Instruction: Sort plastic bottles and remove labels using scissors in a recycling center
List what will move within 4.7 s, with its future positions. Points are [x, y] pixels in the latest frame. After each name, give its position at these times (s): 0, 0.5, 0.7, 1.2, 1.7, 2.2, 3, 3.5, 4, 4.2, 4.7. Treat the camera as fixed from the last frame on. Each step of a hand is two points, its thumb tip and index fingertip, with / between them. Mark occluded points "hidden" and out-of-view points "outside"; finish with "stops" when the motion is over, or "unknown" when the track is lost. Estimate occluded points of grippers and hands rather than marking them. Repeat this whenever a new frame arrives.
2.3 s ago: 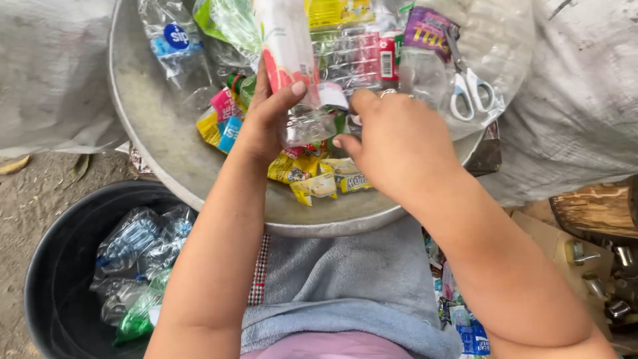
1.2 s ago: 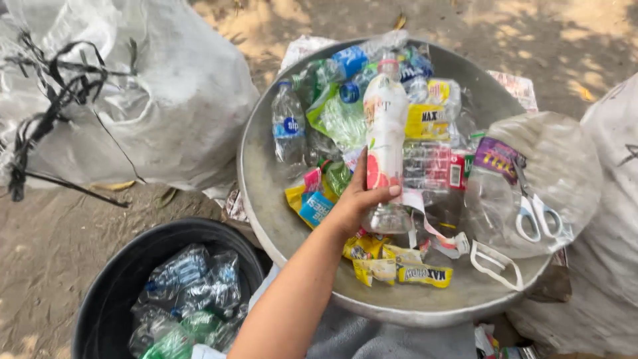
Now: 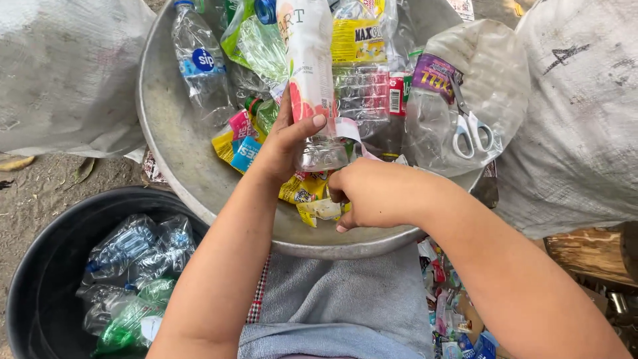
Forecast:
clear bottle with white grapefruit Smart C label: [311, 72] [298, 74] [304, 72] [320, 80] [316, 81] [317, 91] [302, 76] [293, 72] [300, 75] [310, 75] [330, 82]
white-handled scissors: [466, 119] [466, 119] [466, 119] [466, 119] [466, 119] [466, 119] [460, 121] [404, 143] [358, 162] [357, 158] [365, 158]
left hand: [330, 122]/[292, 79] [322, 117]/[276, 77] [325, 123]/[278, 81] [324, 134]/[301, 84] [314, 136]/[295, 88] [287, 129]/[308, 117] [287, 117]/[302, 96] [315, 139]/[279, 75] [324, 151]/[268, 64] [338, 158]/[280, 60] [340, 161]/[295, 62]
right hand: [341, 230]/[347, 206] [343, 134]/[339, 135] [331, 124]/[334, 123] [346, 123]/[342, 122] [326, 136]/[339, 130] [350, 124]/[343, 143] [464, 144]/[477, 140] [397, 159]/[388, 145] [365, 175]/[346, 190] [363, 169]/[346, 184] [385, 159]/[366, 183]

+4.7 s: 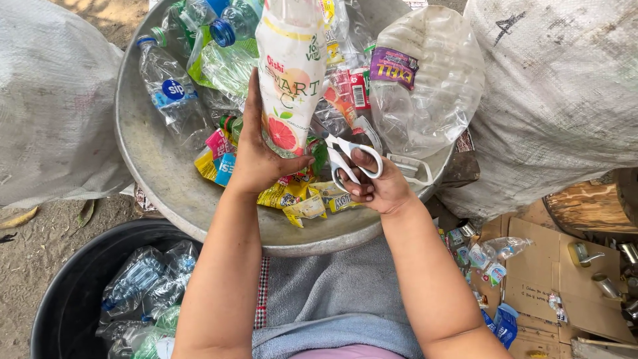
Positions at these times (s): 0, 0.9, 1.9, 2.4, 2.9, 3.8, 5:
clear bottle with white grapefruit Smart C label: [290, 80] [230, 74] [250, 70] [253, 80] [268, 96] [284, 75] [274, 86]
white-handled scissors: [339, 148] [366, 127] [430, 93] [427, 102] stops
left hand: [317, 155]/[253, 67] [244, 122]/[238, 91] [248, 130]/[257, 96] [265, 132]/[261, 89] [296, 140]/[279, 115] [273, 108]/[258, 91] [280, 145]/[282, 108]
right hand: [360, 145]/[347, 172] [359, 149]/[346, 142] [438, 116]/[445, 99] [300, 128]/[309, 106] [323, 112]/[326, 107] [331, 113]/[336, 95] [333, 118]/[336, 103]

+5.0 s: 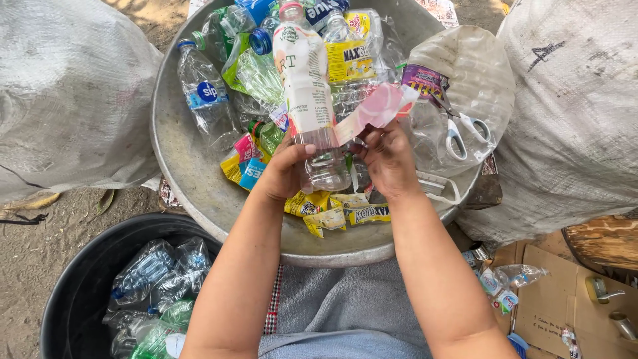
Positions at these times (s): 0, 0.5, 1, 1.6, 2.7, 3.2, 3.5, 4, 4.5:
clear bottle with white grapefruit Smart C label: [309, 98] [320, 110] [307, 104] [313, 103] [333, 113] [340, 117] [329, 116] [336, 123] [341, 120]
left hand: [310, 155]/[313, 119] [325, 163]/[321, 130] [298, 135]/[307, 124] [347, 164]/[274, 99] [368, 177]/[310, 98] [334, 170]/[317, 107] [345, 174]/[304, 99] [334, 171]/[312, 112] [330, 174]/[324, 120]
right hand: [365, 133]/[368, 119] [369, 130]/[365, 133] [345, 140]/[354, 123] [348, 141]/[357, 140] [371, 131]/[375, 131] [379, 131]/[377, 133] [339, 165]/[356, 137] [355, 134]/[352, 165] [376, 123]/[369, 154]

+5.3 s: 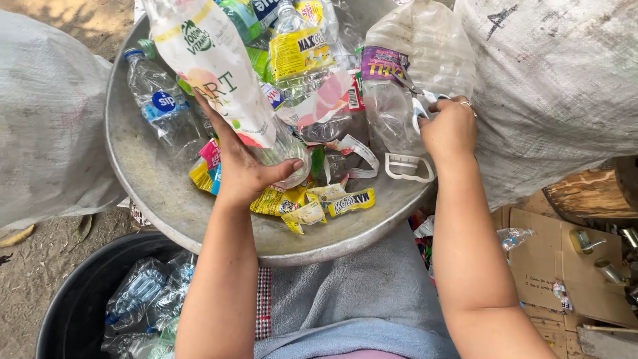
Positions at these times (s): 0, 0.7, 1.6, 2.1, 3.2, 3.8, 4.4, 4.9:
clear bottle with white grapefruit Smart C label: [227, 88] [231, 92] [294, 113] [268, 100] [241, 87] [271, 104] [273, 101] [276, 103]
white-handled scissors: [419, 98] [430, 105] [346, 189] [353, 205] [409, 98] stops
left hand: [297, 163]/[203, 95] [304, 170]/[255, 120] [316, 172]/[235, 81] [313, 173]/[240, 95] [287, 131]/[223, 100] [290, 146]/[269, 106] [291, 165]/[280, 118] [284, 145]/[278, 117]
right hand: [424, 121]/[431, 115] [430, 128]/[445, 116] [352, 198]/[351, 218] [368, 234]/[343, 226] [287, 124]/[295, 141] [298, 128]/[303, 117] [312, 125]/[315, 121] [309, 119]/[314, 117]

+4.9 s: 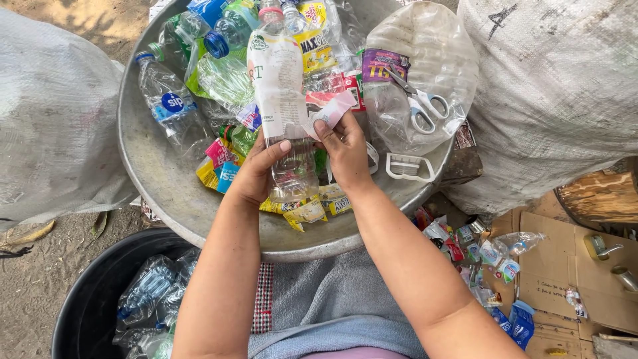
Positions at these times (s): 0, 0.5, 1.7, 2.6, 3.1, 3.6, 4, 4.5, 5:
clear bottle with white grapefruit Smart C label: [282, 105] [270, 98] [265, 93] [272, 93] [276, 94] [254, 90] [258, 95] [245, 87] [276, 100]
white-handled scissors: [417, 99] [413, 96] [319, 164] [319, 163] [322, 163] [358, 147] [430, 93] [419, 95] [419, 95]
left hand: [289, 146]/[284, 119] [277, 139]/[266, 103] [290, 140]/[243, 91] [300, 149]/[249, 89] [307, 154]/[249, 84] [284, 135]/[229, 88] [284, 138]/[233, 92] [272, 135]/[225, 97] [294, 145]/[260, 94]
right hand: [315, 121]/[320, 119] [421, 121]/[433, 112] [329, 175]/[312, 189] [323, 177]/[319, 191] [328, 176]/[328, 192] [366, 172]/[344, 174] [437, 113]/[441, 103] [278, 151]/[300, 137] [291, 124]/[305, 108]

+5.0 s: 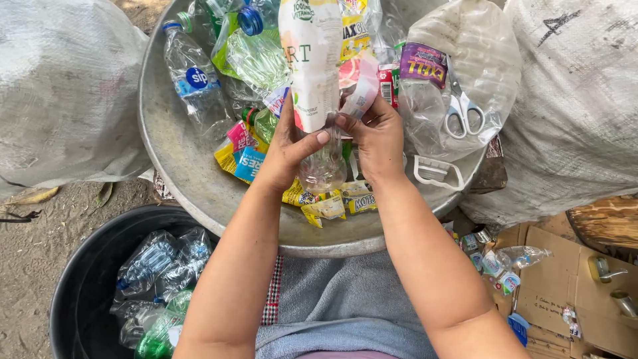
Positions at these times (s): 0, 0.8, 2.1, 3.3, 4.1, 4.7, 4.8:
clear bottle with white grapefruit Smart C label: [315, 88] [311, 92] [329, 84] [322, 85] [296, 66] [302, 71] [301, 70]
left hand: [329, 137]/[297, 80] [301, 132]/[314, 110] [312, 108]/[286, 84] [347, 151]/[291, 85] [331, 131]/[261, 75] [334, 135]/[265, 68] [332, 140]/[267, 68]
right hand: [328, 115]/[345, 100] [353, 110]/[364, 100] [360, 105]/[365, 103] [360, 113]/[360, 114] [366, 132]/[369, 123] [461, 124]/[475, 121] [466, 121]/[473, 120]

